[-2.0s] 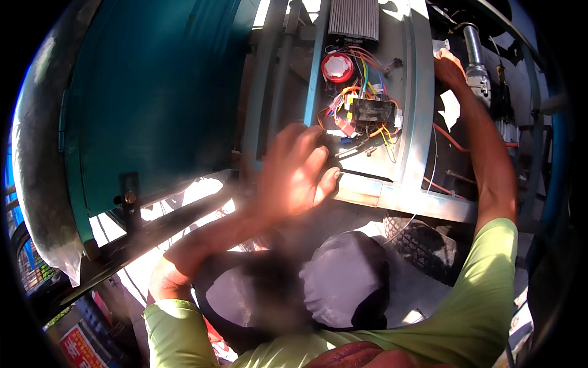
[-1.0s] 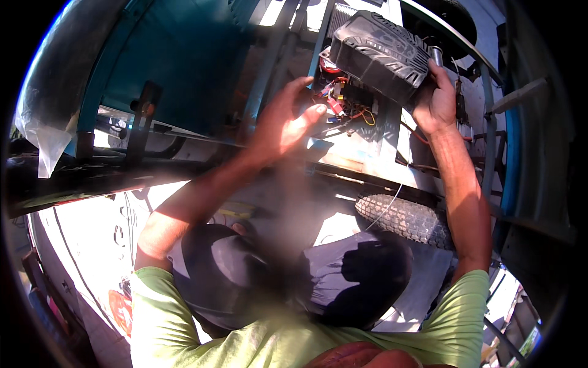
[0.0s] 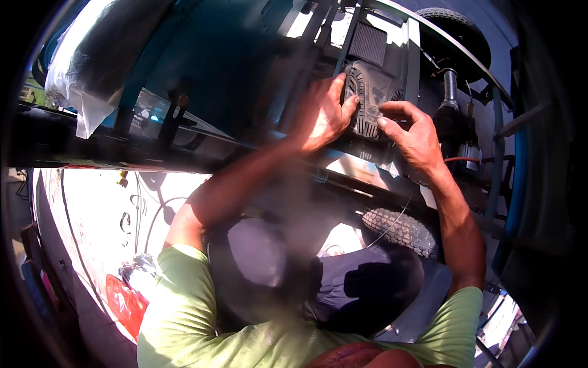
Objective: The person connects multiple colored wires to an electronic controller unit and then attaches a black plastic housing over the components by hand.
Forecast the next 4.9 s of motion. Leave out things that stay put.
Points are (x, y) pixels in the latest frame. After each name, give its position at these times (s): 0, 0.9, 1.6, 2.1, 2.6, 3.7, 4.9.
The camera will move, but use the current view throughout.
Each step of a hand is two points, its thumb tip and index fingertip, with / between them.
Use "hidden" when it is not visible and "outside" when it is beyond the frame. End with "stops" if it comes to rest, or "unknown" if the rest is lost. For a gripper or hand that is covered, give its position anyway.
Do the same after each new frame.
black plastic vented housing: (372, 99) (361, 95) (367, 105) (391, 100) (395, 97) (378, 95) (372, 94)
left hand: (356, 98)/(344, 77) (353, 96)/(344, 82) (354, 94)/(346, 80) (355, 93)/(345, 74) (362, 98)/(352, 72) (337, 102)/(341, 98) (348, 120)/(346, 77)
right hand: (382, 123)/(384, 109) (357, 85)/(363, 57) (355, 63)/(359, 57) (406, 57)/(400, 61) (392, 47)/(387, 54) (357, 47)/(367, 53) (355, 52)/(365, 52)

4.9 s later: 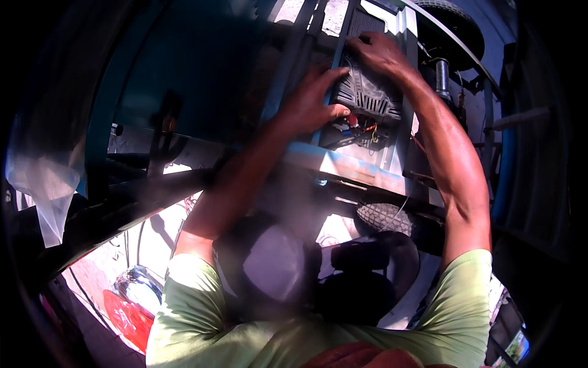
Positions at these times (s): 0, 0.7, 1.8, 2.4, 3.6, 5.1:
left hand: (346, 116)/(344, 70) (344, 112)/(343, 68) (326, 110)/(337, 76) (325, 108)/(335, 73) (328, 110)/(336, 73) (388, 100)/(391, 70)
right hand: (352, 41)/(361, 40) (346, 145)/(344, 132) (393, 138)/(396, 126) (387, 126)/(388, 117) (396, 113)/(398, 100) (356, 173)/(368, 152)

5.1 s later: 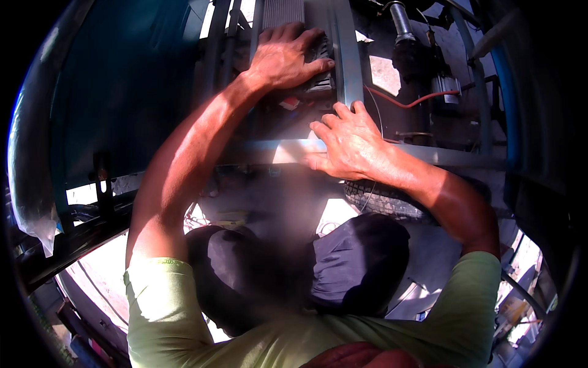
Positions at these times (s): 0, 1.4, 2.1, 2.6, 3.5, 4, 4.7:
left hand: (327, 64)/(321, 33) (326, 59)/(314, 33) (307, 51)/(293, 29) (299, 49)/(290, 29) (308, 51)/(295, 32) (313, 98)/(311, 39) (314, 108)/(301, 50)
right hand: (311, 153)/(323, 126) (340, 85)/(339, 74) (337, 70)/(331, 54) (328, 39)/(321, 34) (334, 52)/(332, 44) (329, 51)/(325, 38) (331, 53)/(328, 42)

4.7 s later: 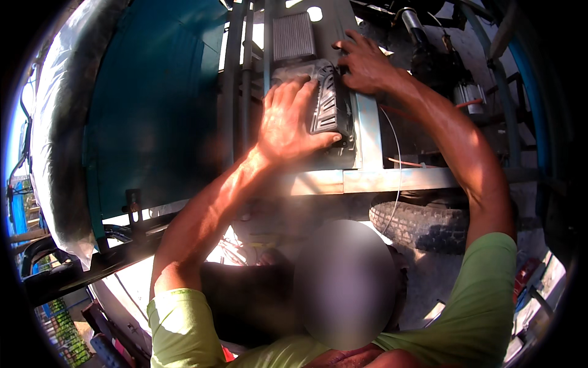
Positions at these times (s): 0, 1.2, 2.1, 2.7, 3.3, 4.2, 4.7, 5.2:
black plastic vented housing: (314, 103) (311, 102) (313, 96) (314, 97) (316, 96) (367, 47) (421, 39) (425, 48)
colored wire bundle with black connector block: hidden hidden hidden (306, 143) (306, 143) (306, 143) (319, 110) (318, 114)
left hand: (332, 137)/(312, 80) (336, 134)/(316, 78) (347, 127)/(322, 79) (315, 115)/(312, 87) (311, 131)/(308, 87) (268, 1)/(297, 20) (300, 91)/(290, 71) (316, 76)/(318, 60)
right hand: (346, 76)/(343, 64) (347, 65)/(342, 59) (329, 54)/(323, 49) (311, 62)/(313, 51) (313, 66)/(316, 53) (398, 50)/(396, 24) (452, 53)/(439, 46) (454, 52)/(445, 43)

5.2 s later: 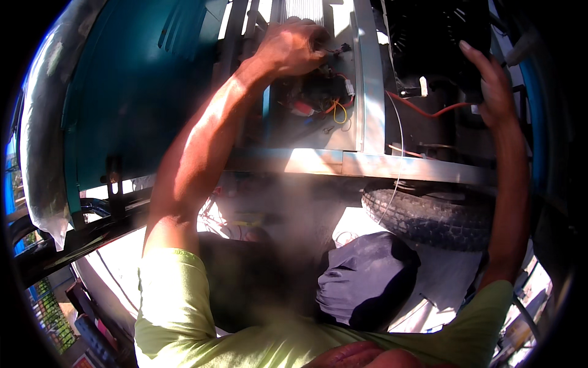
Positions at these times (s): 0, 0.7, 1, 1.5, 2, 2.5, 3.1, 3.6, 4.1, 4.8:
black plastic vented housing: (439, 41) (433, 44) (431, 46) (418, 47) (413, 52) (410, 56) (405, 61) (404, 61) (406, 55) (385, 57)
colored wire bundle with black connector block: (320, 90) (323, 90) (325, 92) (335, 93) hidden hidden hidden hidden (310, 88) (310, 88)
left hand: (322, 51)/(325, 36) (296, 66)/(300, 51) (312, 77)/(307, 66) (342, 102)/(338, 76) (336, 89)/(340, 74) (333, 97)/(339, 80) (328, 94)/(338, 79) (328, 104)/(344, 74) (319, 66)/(308, 30) (363, 80)/(351, 65)
right hand: (468, 50)/(459, 40) (464, 53)/(453, 47) (463, 57)/(455, 49) (454, 61)/(448, 49) (450, 65)/(446, 51) (446, 66)/(443, 54) (444, 68)/(440, 55) (441, 68)/(435, 56) (442, 65)/(438, 57) (455, 65)/(422, 48)

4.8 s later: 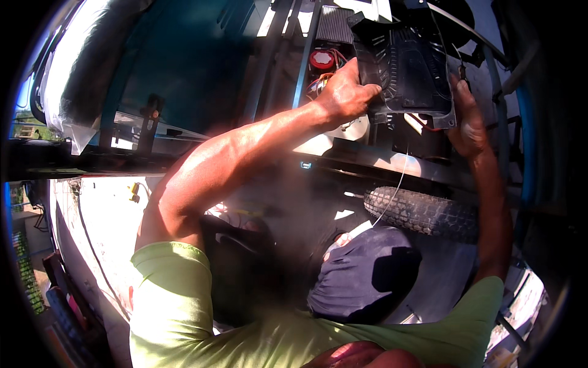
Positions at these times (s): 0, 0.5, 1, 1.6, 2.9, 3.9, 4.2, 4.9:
black plastic vented housing: (404, 72) (422, 84) (414, 66) (374, 53) (340, 75) (338, 79) (342, 85) (338, 82)
left hand: (386, 86)/(377, 74) (401, 103)/(398, 87) (337, 61)/(320, 61) (302, 78)/(303, 77) (325, 121)/(320, 87) (319, 118)/(311, 92) (314, 117)/(308, 92) (312, 101)/(309, 85)
right hand: (456, 82)/(432, 69) (478, 87)/(424, 78) (436, 60)/(415, 71) (367, 34)/(381, 61) (331, 58)/(358, 34) (314, 55)/(335, 52) (315, 59)/(335, 52) (319, 48)/(337, 44)

